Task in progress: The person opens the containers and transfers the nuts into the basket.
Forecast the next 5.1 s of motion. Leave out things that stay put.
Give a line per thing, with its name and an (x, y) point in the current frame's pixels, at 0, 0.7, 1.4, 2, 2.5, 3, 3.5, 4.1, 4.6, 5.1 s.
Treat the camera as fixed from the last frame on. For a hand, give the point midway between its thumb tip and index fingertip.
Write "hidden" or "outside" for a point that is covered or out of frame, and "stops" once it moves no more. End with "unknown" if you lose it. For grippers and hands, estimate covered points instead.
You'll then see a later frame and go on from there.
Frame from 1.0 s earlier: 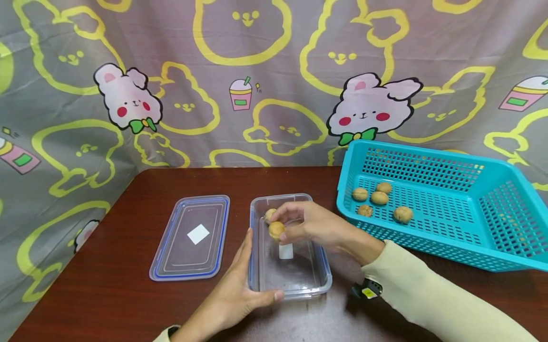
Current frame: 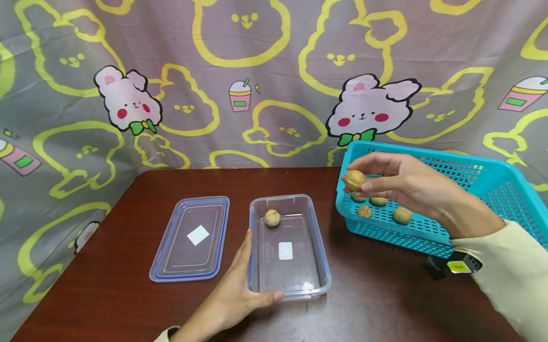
golden brown walnut: (354, 181) (406, 168) (405, 190) (404, 197) (402, 199) stops
right hand: (355, 179) (407, 166) (404, 189) (401, 195) (399, 198) (401, 197) (408, 191) (398, 174) (366, 171) (332, 193)

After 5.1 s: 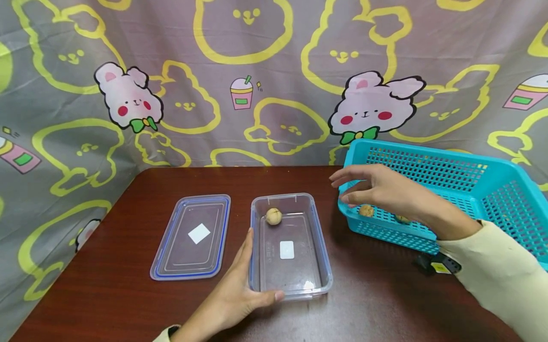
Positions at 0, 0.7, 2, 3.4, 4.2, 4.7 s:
pale tan walnut: (273, 217) (273, 217) (267, 219) (264, 229) (291, 212) (344, 181)
right hand: (334, 192) (301, 203) (270, 222) (262, 231) (286, 213) (339, 181)

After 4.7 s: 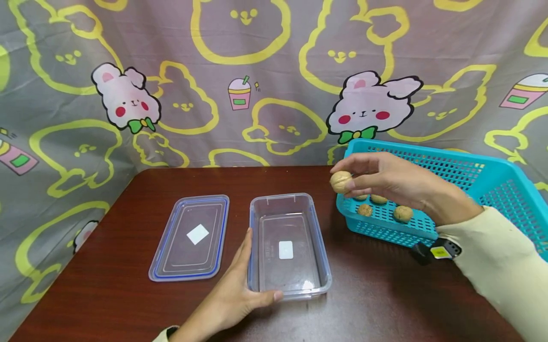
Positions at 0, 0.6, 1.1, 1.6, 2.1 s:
pale tan walnut: (342, 181) (405, 166) (417, 177) (421, 189) (422, 195)
right hand: (337, 181) (404, 164) (417, 175) (420, 186) (421, 192)

